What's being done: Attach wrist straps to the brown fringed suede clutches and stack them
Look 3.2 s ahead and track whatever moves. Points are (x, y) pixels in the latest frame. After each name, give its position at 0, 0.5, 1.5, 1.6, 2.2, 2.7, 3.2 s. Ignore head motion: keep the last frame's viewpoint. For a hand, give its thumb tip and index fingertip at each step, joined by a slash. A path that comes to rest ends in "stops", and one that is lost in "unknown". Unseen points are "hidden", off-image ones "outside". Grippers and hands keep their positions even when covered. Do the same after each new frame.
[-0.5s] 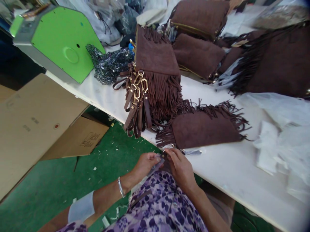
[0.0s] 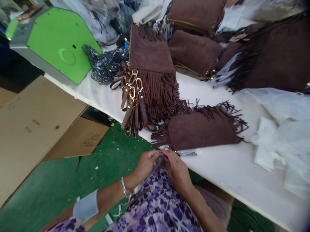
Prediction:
brown fringed suede clutch: (201, 130) (202, 134) (199, 135) (199, 136) (194, 136) stops
clear plastic strap sleeve: (155, 166) (160, 164) (153, 169) (152, 169) (146, 173) stops
left hand: (161, 154)/(164, 154) (164, 153)/(167, 158) (158, 167)/(157, 169) (158, 168)/(156, 169) (154, 175)/(158, 167) (153, 175)/(155, 171) (154, 170)/(155, 173)
right hand: (168, 161)/(161, 154) (172, 164)/(168, 158) (169, 162)/(166, 165) (170, 168)/(168, 162) (160, 167)/(156, 166) stops

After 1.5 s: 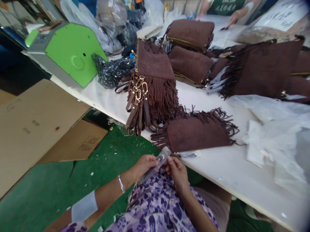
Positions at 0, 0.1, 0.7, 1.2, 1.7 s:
clear plastic strap sleeve: (155, 166) (155, 166) (149, 169) stops
left hand: (161, 162)/(159, 165) (160, 163)/(158, 165) (158, 168)/(160, 164) (156, 169)/(157, 167) (157, 166)/(157, 169)
right hand: (170, 158)/(168, 162) (172, 163)/(169, 160) (162, 163)/(158, 162) stops

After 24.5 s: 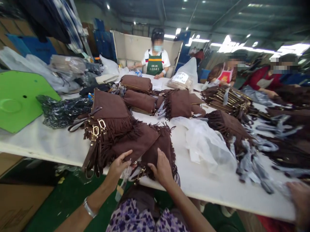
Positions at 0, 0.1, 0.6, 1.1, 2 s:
brown fringed suede clutch: (161, 147) (162, 145) (170, 130) (174, 132) (174, 132)
brown fringed clutch with paper tag: (136, 142) (137, 138) (155, 131) (156, 134) hidden
left hand: (134, 159)/(134, 149) (133, 158)/(133, 149) (147, 150)/(145, 141) (145, 161)/(137, 149) unknown
right hand: (151, 161)/(156, 147) (150, 164)/(156, 150) (170, 143)/(170, 136) (164, 165)/(161, 160) (156, 161)/(156, 155)

